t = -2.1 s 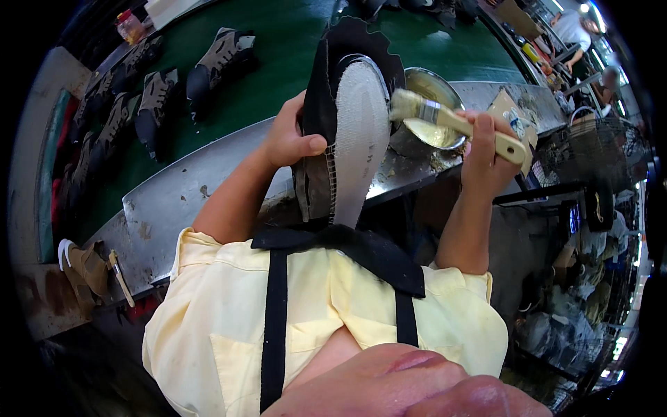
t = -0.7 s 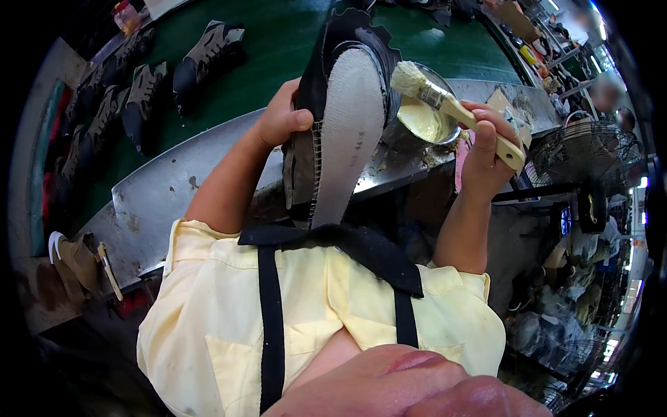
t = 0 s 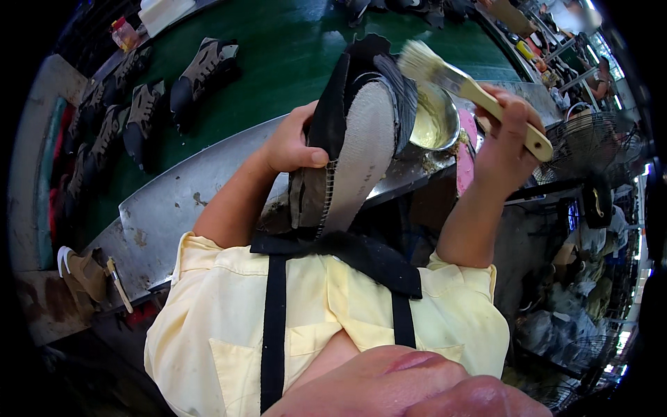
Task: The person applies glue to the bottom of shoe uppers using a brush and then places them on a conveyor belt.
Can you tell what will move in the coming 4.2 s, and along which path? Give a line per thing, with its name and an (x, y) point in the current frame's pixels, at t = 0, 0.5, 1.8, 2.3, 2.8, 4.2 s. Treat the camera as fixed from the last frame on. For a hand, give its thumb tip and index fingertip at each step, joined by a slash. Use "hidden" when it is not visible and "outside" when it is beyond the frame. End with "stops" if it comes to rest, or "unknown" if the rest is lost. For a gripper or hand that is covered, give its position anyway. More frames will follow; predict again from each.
wooden-handled glue brush: (471, 92) (455, 85) (440, 82) (417, 112) (460, 80) (436, 76)
black and gray shoe upper: (349, 141) (367, 137) (392, 134) (389, 133) (439, 133) (410, 127)
left hand: (326, 160)/(349, 110) (329, 158)/(352, 111) (327, 150)/(375, 96) (320, 135)/(364, 105) (360, 141)/(399, 86) (334, 113)/(378, 80)
right hand: (510, 98)/(493, 93) (474, 89)/(473, 82) (442, 95)/(455, 87) (429, 135)/(436, 126) (470, 90)/(473, 85) (447, 89)/(447, 78)

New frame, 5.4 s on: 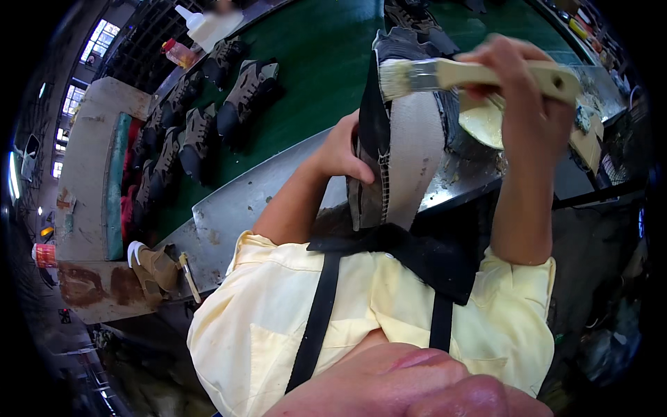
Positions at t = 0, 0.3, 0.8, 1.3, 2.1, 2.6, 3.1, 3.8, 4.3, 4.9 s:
wooden-handled glue brush: (467, 75) (518, 144) (533, 175) (558, 180) (575, 186) (576, 180) (575, 187) (581, 193) (581, 169) (307, 87)
black and gray shoe upper: (398, 136) (345, 114) (289, 81) (314, 62) stops
black and gray shoe upper: (419, 21) (419, 21) (419, 21) (419, 21) (419, 21) (419, 21) (425, 37) (419, 33) (312, 53) (249, 188)
left hand: (364, 170)/(395, 107) (341, 138)/(332, 102) (246, 92)/(266, 93) (299, 58)/(316, 73) (435, 56)/(447, 44) (432, 46)/(438, 41) (417, 33)/(435, 31) (406, 44)/(429, 19) (201, 45)/(230, 16) (205, 222)/(225, 181)
right hand: (491, 45)/(477, 41) (553, 134)/(541, 136) (563, 167)/(553, 170) (587, 176)/(576, 180) (600, 185)/(588, 186) (601, 184)/(592, 185) (596, 185)/(588, 185) (603, 193)/(595, 193) (608, 192)/(597, 178) (303, 83)/(304, 80)

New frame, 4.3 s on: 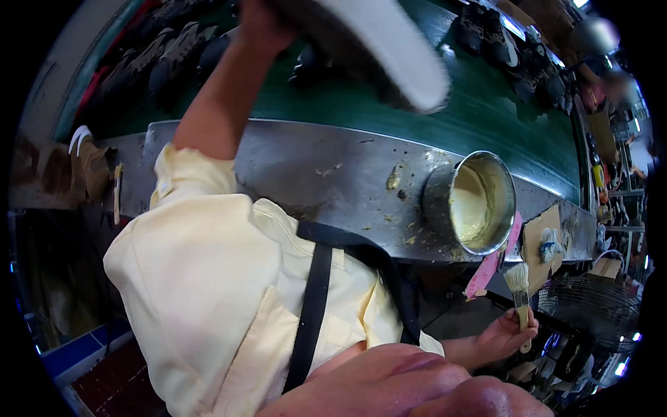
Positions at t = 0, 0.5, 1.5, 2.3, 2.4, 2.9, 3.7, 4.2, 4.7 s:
wooden-handled glue brush: (521, 306) (338, 79) (334, 58) (487, 196) (489, 202) (527, 240) (406, 251) (425, 238) (482, 193)
black and gray shoe upper: (365, 44) (224, 137) (214, 139) (297, 118) (314, 126) (363, 151) (375, 150) (365, 149) (370, 156)
left hand: outside (151, 163)/(193, 126) (149, 180)/(179, 134) (235, 147)/(275, 88) (264, 165)/(310, 103) (288, 174)/(356, 134) (290, 149)/(365, 132) (273, 147)/(355, 126) (286, 158)/(365, 134)
right hand: (531, 338)/(530, 322) (337, 74)/(341, 70) (345, 45)/(345, 48) (485, 187)/(486, 190) (501, 194)/(498, 196) (553, 257)/(544, 247) (464, 257)/(445, 249) (472, 252)/(452, 245) (525, 245)/(514, 212)

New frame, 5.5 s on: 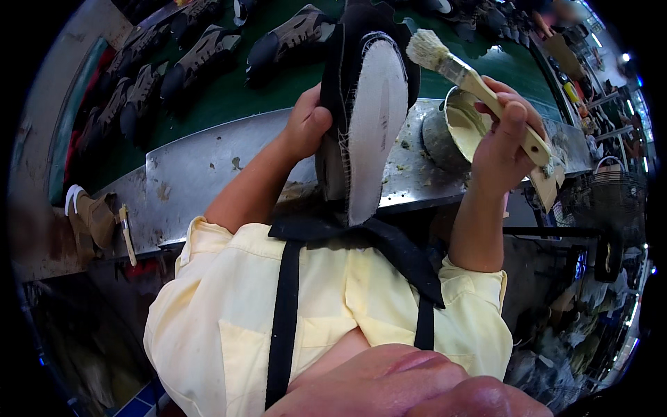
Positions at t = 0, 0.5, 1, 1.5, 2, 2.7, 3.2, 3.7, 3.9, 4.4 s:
wooden-handled glue brush: (476, 89) (473, 122) (464, 54) (464, 156) (489, 126) (476, 49) (458, 37) (489, 35) (477, 38) (471, 56)
left hand: (327, 111)/(356, 88) (331, 125)/(363, 94) (324, 119)/(363, 101) (318, 115)/(356, 90) (293, 107)/(348, 90) (303, 103)/(362, 73) (309, 89)/(372, 70) (302, 88)/(372, 83) (303, 83)/(376, 84) (315, 87)/(375, 62)
right hand: (513, 106)/(497, 97) (486, 122)/(487, 119) (502, 71)/(491, 60) (479, 155)/(478, 155) (529, 161)/(515, 143) (507, 46)/(495, 33) (459, 26)/(456, 20) (521, 36)/(504, 24) (499, 38)/(490, 28) (476, 51)/(479, 48)

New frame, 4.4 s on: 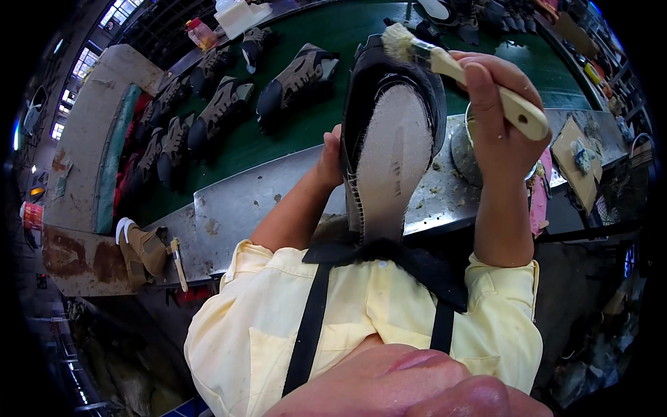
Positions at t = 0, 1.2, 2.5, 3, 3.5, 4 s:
wooden-handled glue brush: (459, 73) (355, 162) (478, 128) (525, 174) (539, 186) (537, 190)
black and gray shoe upper: (391, 146) (383, 129) (394, 131) (352, 121) (342, 76) (356, 76)
left hand: (324, 133)/(384, 93) (294, 107)/(365, 93) (367, 159)/(378, 107) (320, 101)/(324, 93) (298, 84)/(317, 81) (337, 73)/(360, 91)
right hand: (462, 68)/(465, 63) (376, 201)/(378, 183) (522, 153)/(506, 137) (556, 186)/(545, 177) (570, 197)/(558, 189) (566, 200)/(555, 193)

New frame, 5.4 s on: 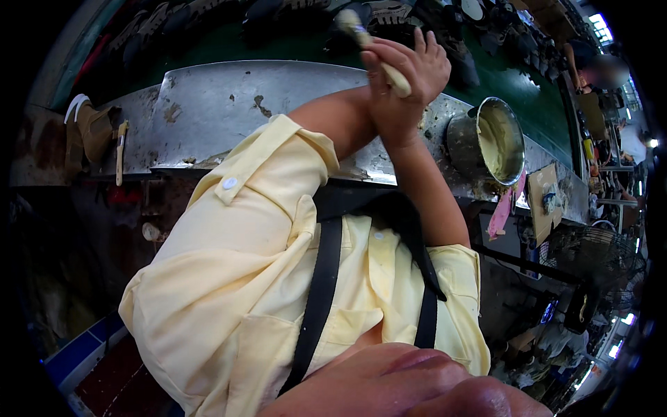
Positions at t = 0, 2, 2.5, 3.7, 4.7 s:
wooden-handled glue brush: (373, 52) (420, 49) (511, 168) (542, 228) (499, 133)
black and gray shoe upper: (454, 47) (454, 47) (454, 47) (469, 4) (401, 95)
left hand: (442, 68)/(442, 57) (442, 72)/(447, 82) (420, 63)/(415, 65) (457, 24)/outside (348, 92)/(367, 66)
right hand: (378, 50)/(385, 43) (409, 50)/(415, 43) (512, 178)/(515, 172) (549, 245)/(546, 237) (500, 124)/(500, 126)

